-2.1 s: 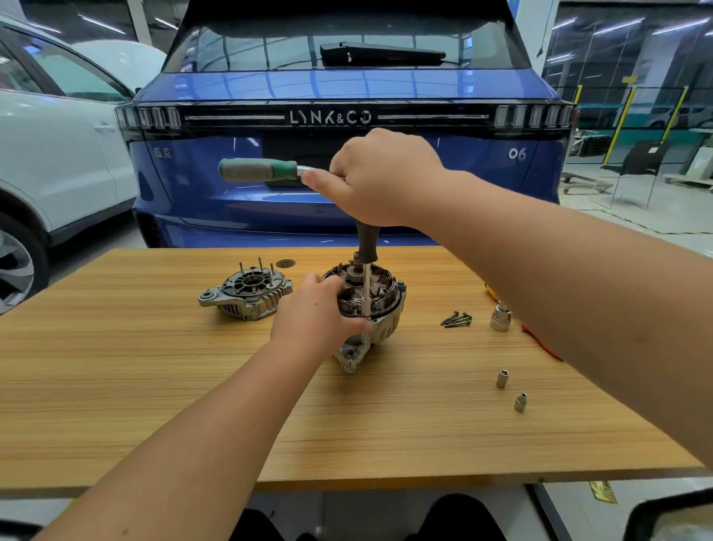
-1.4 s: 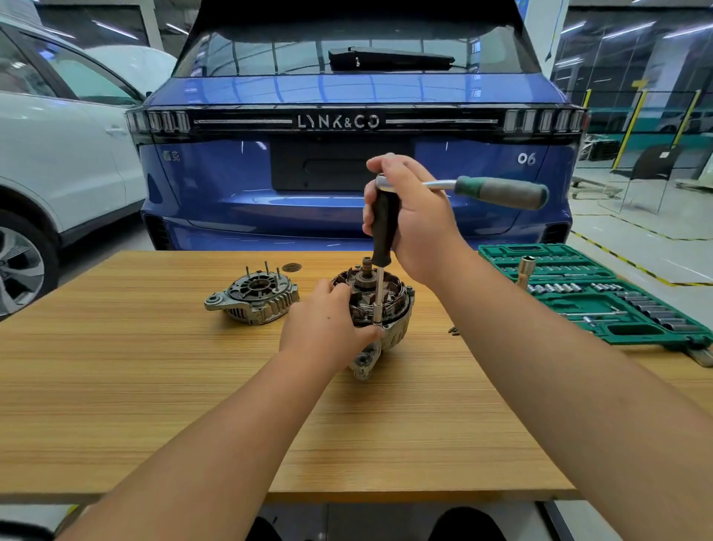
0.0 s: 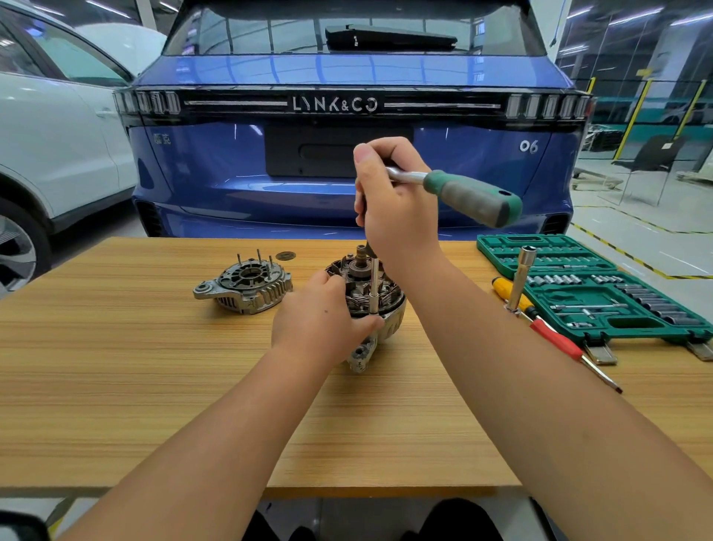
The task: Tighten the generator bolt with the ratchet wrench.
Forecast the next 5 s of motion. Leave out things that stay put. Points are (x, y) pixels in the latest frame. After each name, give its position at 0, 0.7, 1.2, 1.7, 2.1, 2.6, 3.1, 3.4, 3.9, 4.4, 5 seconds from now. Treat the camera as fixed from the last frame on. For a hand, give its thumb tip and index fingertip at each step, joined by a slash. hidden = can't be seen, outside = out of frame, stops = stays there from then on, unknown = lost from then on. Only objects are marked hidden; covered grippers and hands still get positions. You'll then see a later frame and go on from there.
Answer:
green-handled ratchet wrench with socket extension: (397, 175) (379, 171) (403, 165) (413, 166) (406, 163) (401, 163) (401, 171) (400, 169) (396, 160) (391, 168) (400, 165)
left hand: (384, 311)/(340, 294) (385, 313)/(339, 281) (410, 306)/(376, 279) (396, 316)/(374, 290) stops
right hand: (364, 152)/(358, 169) (381, 149)/(378, 161) (405, 155)/(396, 165) (404, 154)/(397, 164) (395, 145)/(391, 163) (406, 156)/(393, 153) (403, 191)/(374, 142) (430, 149)/(368, 140) (384, 175)/(362, 169) (404, 175)/(365, 134) (385, 180)/(377, 161)

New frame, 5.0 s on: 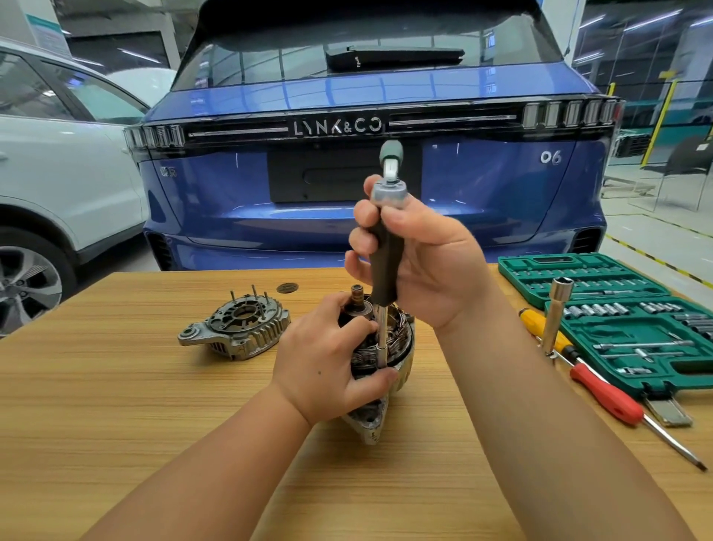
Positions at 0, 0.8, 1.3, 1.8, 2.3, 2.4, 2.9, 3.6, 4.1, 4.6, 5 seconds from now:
green-handled ratchet wrench with socket extension: (389, 194) (407, 189) (371, 199) (376, 197) (389, 192) (383, 196) (407, 191) (381, 198) (412, 190) (368, 200) (401, 188)
right hand: (370, 214)/(360, 190) (362, 180)/(363, 196) (351, 221)/(339, 172) (357, 181)/(353, 186) (356, 207)/(356, 167) (350, 211)/(353, 168) (364, 183)/(366, 198) (413, 180)/(344, 162) (367, 187)/(375, 209) (369, 214)/(335, 165) (361, 183)/(361, 198)

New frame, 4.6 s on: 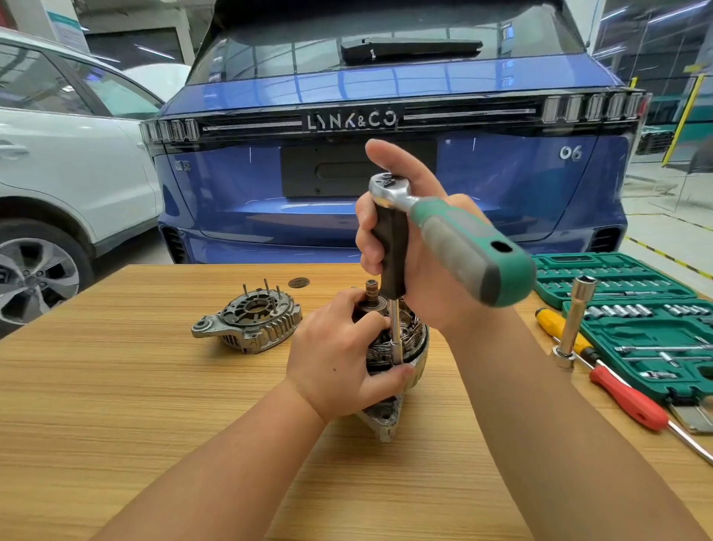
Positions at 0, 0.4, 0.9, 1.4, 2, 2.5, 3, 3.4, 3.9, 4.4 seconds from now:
green-handled ratchet wrench with socket extension: (389, 191) (424, 179) (395, 188) (397, 182) (397, 189) (425, 179) (397, 188) (430, 181) (389, 192) (428, 180)
right hand: (389, 206)/(356, 155) (382, 173)/(381, 190) (369, 211)/(367, 151) (388, 167)/(383, 178) (378, 207)/(368, 160) (380, 177)/(387, 198) (405, 199)/(365, 156) (386, 175)/(394, 198) (387, 203)/(358, 158) (382, 184)/(387, 195)

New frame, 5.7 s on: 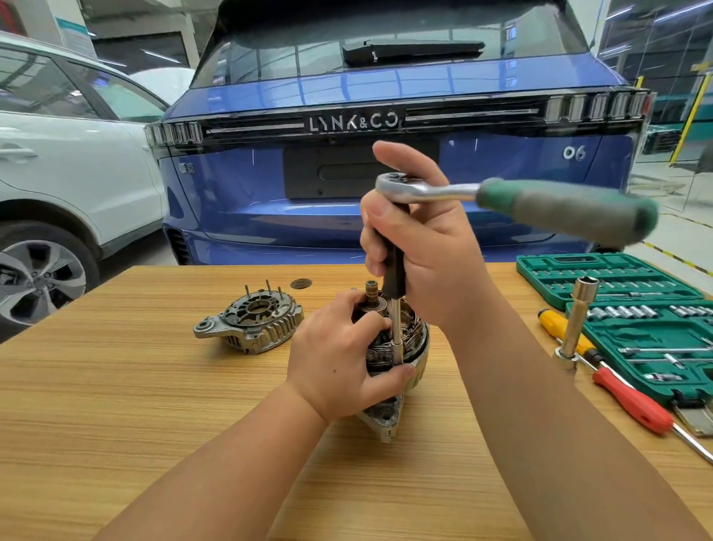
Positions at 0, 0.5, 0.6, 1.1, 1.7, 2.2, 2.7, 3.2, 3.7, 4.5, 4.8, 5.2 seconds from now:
green-handled ratchet wrench with socket extension: (397, 187) (393, 193) (388, 190) (389, 190) (404, 182) (388, 186) (393, 185) (393, 189) (388, 190) (402, 189) (420, 184) (400, 182)
right hand: (363, 204)/(363, 153) (407, 168)/(353, 163) (375, 179)/(366, 179) (363, 212)/(358, 159) (368, 192)/(371, 201) (361, 205)/(365, 162) (382, 173)/(379, 175) (359, 209)/(365, 168) (383, 179)/(371, 174) (416, 169)/(373, 152) (377, 179)/(379, 193) (372, 206)/(379, 162)

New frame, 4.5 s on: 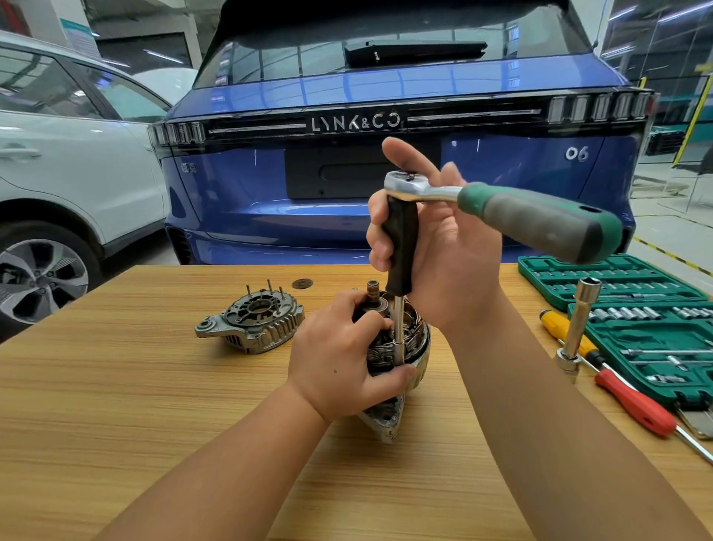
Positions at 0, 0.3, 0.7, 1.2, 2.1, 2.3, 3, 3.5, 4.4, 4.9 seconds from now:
green-handled ratchet wrench with socket extension: (404, 187) (423, 183) (403, 181) (400, 188) (394, 187) (393, 188) (389, 189) (420, 181) (399, 189) (408, 181)
right hand: (419, 167)/(376, 151) (380, 178)/(382, 192) (375, 205)/(382, 161) (439, 157)/(365, 154) (423, 179)/(363, 158) (406, 173)/(360, 158) (361, 214)/(364, 156) (382, 180)/(379, 189) (400, 162)/(375, 150) (375, 205)/(385, 160)

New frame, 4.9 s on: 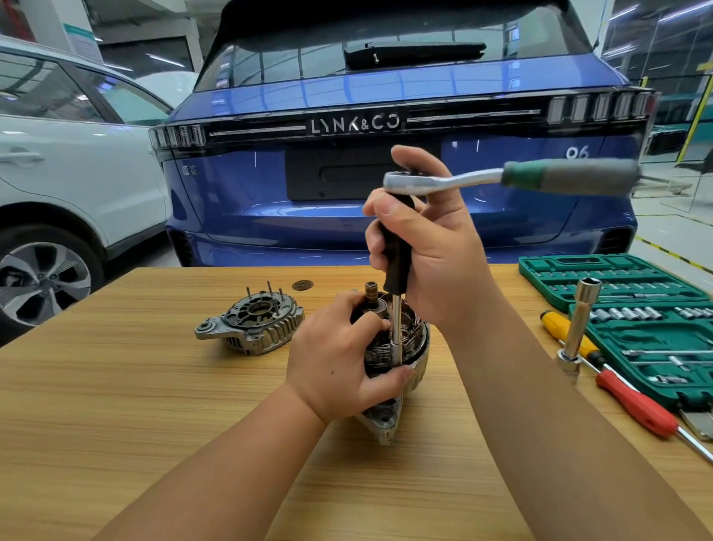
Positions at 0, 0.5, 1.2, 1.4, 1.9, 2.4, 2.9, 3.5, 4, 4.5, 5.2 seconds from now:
green-handled ratchet wrench with socket extension: (403, 183) (386, 191) (392, 194) (385, 197) (426, 183) (390, 193) (424, 183) (390, 191) (436, 184) (408, 187) (390, 194)
right hand: (371, 207)/(380, 162) (389, 177)/(365, 170) (364, 210)/(365, 167) (409, 202)/(352, 162) (390, 188)/(378, 177) (400, 178)/(357, 156) (381, 195)/(361, 203) (406, 194)/(357, 154) (387, 184)/(396, 210) (360, 197)/(360, 212) (416, 167)/(351, 153)

